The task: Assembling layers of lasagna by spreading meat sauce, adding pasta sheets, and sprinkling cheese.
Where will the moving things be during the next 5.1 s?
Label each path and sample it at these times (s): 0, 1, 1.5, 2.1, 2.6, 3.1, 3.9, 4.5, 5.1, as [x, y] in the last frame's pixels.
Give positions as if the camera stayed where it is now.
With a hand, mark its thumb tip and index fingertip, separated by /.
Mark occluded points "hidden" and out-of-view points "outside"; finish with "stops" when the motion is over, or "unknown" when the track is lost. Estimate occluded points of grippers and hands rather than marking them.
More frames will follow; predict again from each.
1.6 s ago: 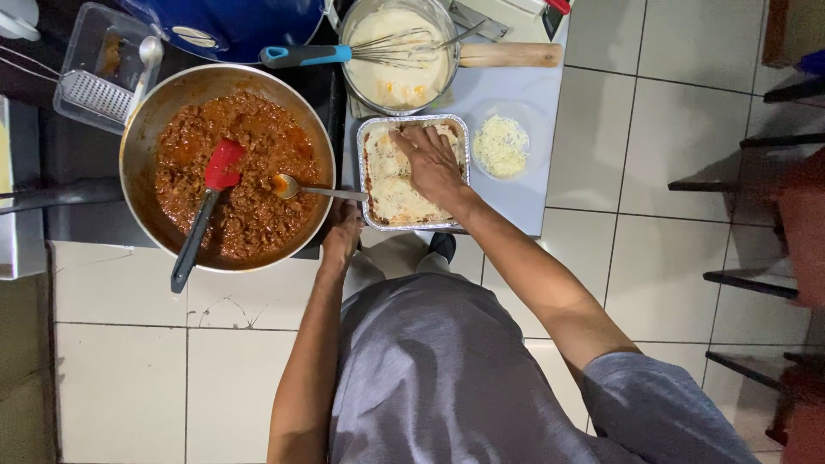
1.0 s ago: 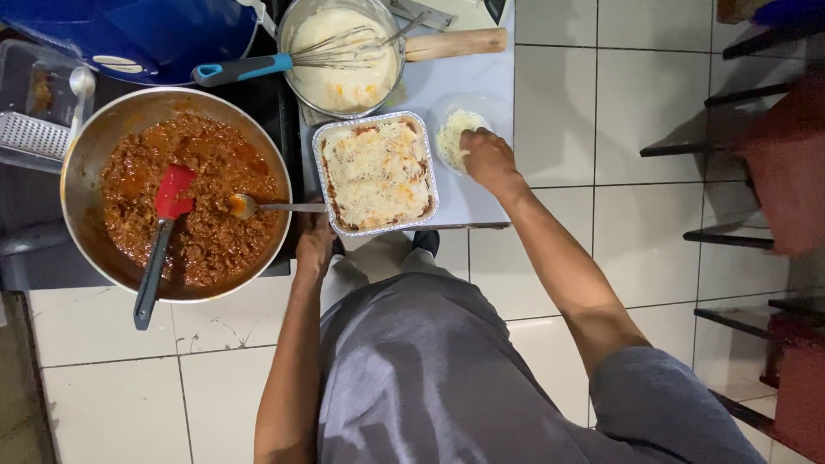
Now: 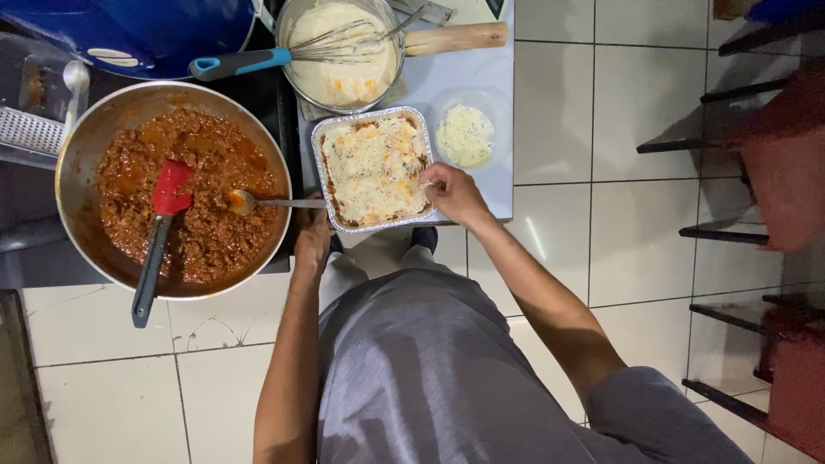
left hand: [323, 201]/[320, 194] [324, 204]/[325, 197] [325, 202]/[323, 199] [330, 202]/[329, 194] [329, 199]/[326, 191] [328, 200]/[321, 190] [340, 198]/[332, 189] stops
right hand: [428, 189]/[423, 184] [422, 125]/[411, 120] [420, 144]/[413, 146] [399, 145]/[392, 145] [429, 157]/[426, 155] [482, 142]/[482, 137] [392, 133]/[389, 126] [384, 133]/[382, 130] [361, 140]/[346, 136]

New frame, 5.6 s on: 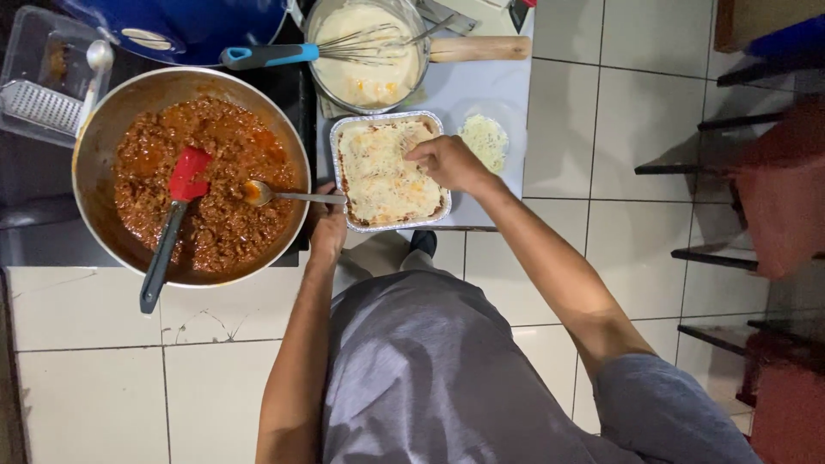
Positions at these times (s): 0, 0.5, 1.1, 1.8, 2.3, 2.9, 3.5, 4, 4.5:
left hand: [343, 195]/[335, 191] [340, 198]/[334, 191] [331, 200]/[332, 198] [342, 201]/[337, 197] [337, 208]/[341, 211] [343, 203]/[330, 192] stops
right hand: [421, 159]/[410, 157] [416, 161]/[397, 139] [414, 168]/[389, 153] [397, 176]/[371, 156] [391, 175]/[360, 153] [395, 198]/[359, 189] [422, 192]/[408, 179] [477, 147]/[474, 138] [467, 142]/[466, 134]

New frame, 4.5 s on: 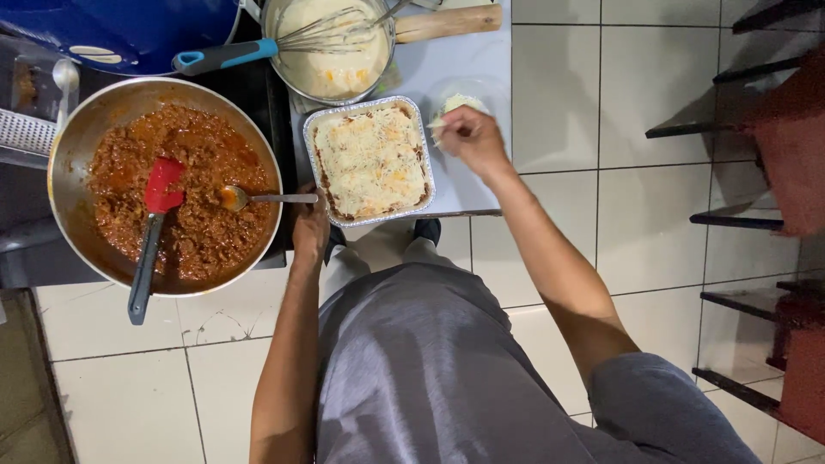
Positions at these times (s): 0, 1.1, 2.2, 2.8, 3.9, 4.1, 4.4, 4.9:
right hand: [447, 131]/[445, 123] [366, 189]/[359, 189] [470, 140]/[467, 125] [462, 137]/[461, 126] [372, 189]/[366, 185] [364, 180]/[353, 177] [333, 147]/[327, 134] [390, 161]/[376, 158]

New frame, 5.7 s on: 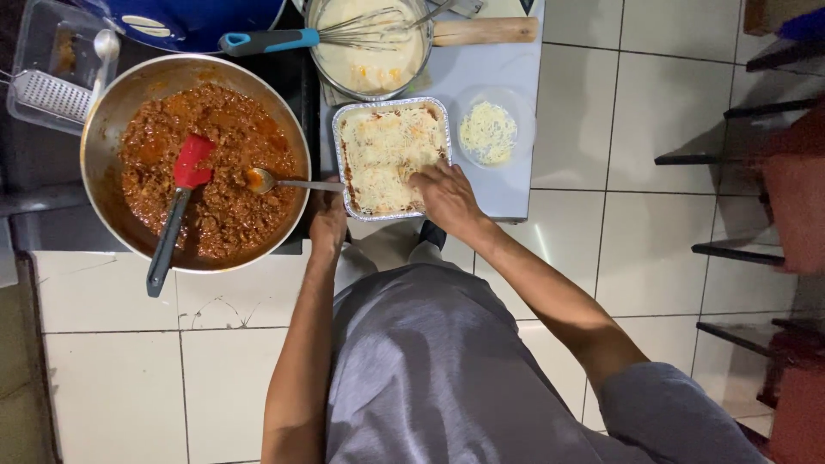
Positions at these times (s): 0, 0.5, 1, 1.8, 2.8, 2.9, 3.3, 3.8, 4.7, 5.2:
left hand: [337, 192]/[338, 185] [339, 191]/[337, 177] [348, 181]/[329, 154] [343, 174]/[332, 155] [340, 175]/[325, 160] [338, 176]/[324, 160] [337, 174]/[325, 158] [344, 175]/[332, 158] [389, 188]/[394, 167] [370, 200]/[379, 180]
right hand: [436, 194]/[415, 188] [373, 165]/[358, 151] [464, 142]/[458, 133] [459, 116]/[463, 112] [427, 146]/[418, 143] [431, 166]/[421, 164] [441, 176]/[430, 178] [398, 154]/[375, 141] [405, 178]/[396, 162] [406, 163]/[400, 153]

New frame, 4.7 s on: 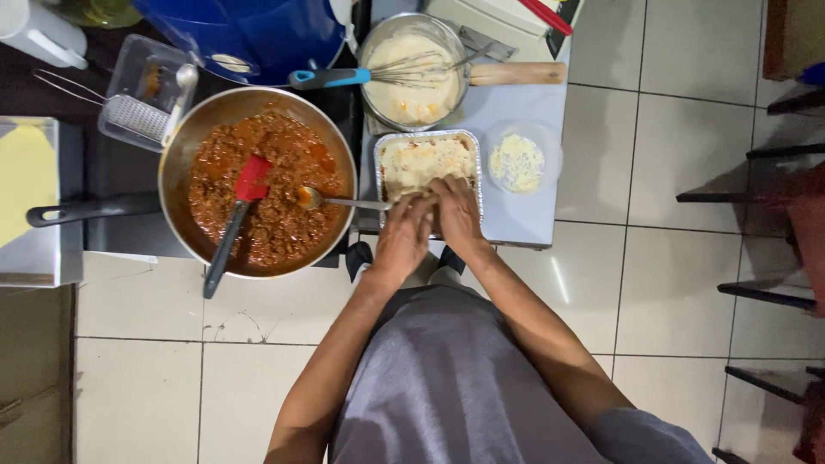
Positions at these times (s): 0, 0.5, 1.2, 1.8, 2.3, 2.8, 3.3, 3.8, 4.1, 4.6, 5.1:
yellow lasagna pasta sheet: [18, 178] [18, 178] [18, 178] [18, 178] outside outside [44, 237] [29, 241] [19, 243] outside outside
left hand: [425, 216]/[431, 197] [409, 226]/[418, 209] [136, 273]/[140, 253] outside outside outside outside outside outside outside outside
right hand: [439, 208]/[432, 192] [440, 193]/[435, 184] [396, 171]/[391, 153] outside outside outside [48, 218]/[45, 181] [38, 231]/[39, 196] [47, 226]/[63, 212] outside outside

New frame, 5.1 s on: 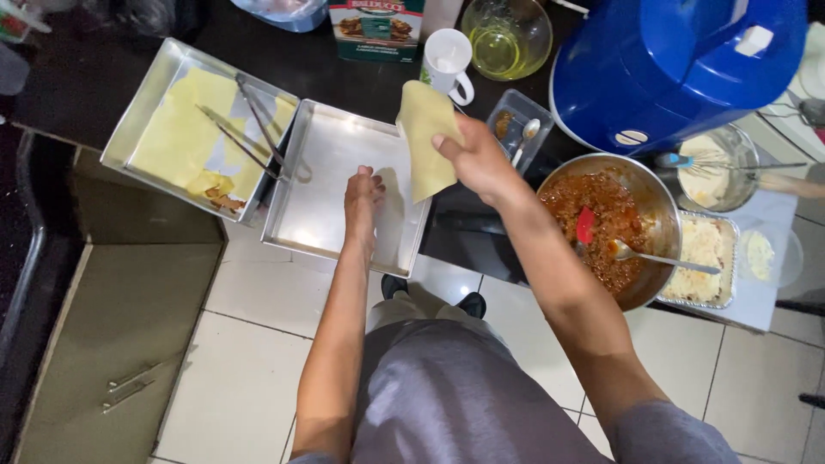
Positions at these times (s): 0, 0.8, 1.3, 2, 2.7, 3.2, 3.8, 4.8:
yellow lasagna pasta sheet: [428, 138] [765, 270] [767, 292] [732, 247] [730, 241] [750, 242] [766, 234] [790, 239]
left hand: [361, 168]/[374, 171] [707, 260]/[684, 219] [711, 282]/[685, 255] [680, 240]/[675, 218] [659, 237]/[659, 220] [693, 240]/[682, 216] [687, 240]/[701, 218] [488, 251]/[472, 225]
right hand: [434, 138]/[421, 122] [814, 282]/[787, 266] [809, 297]/[798, 276] [747, 252]/[749, 235] [739, 263]/[749, 242] [734, 260]/[747, 238] [757, 261]/[757, 241] [489, 214]/[477, 190]

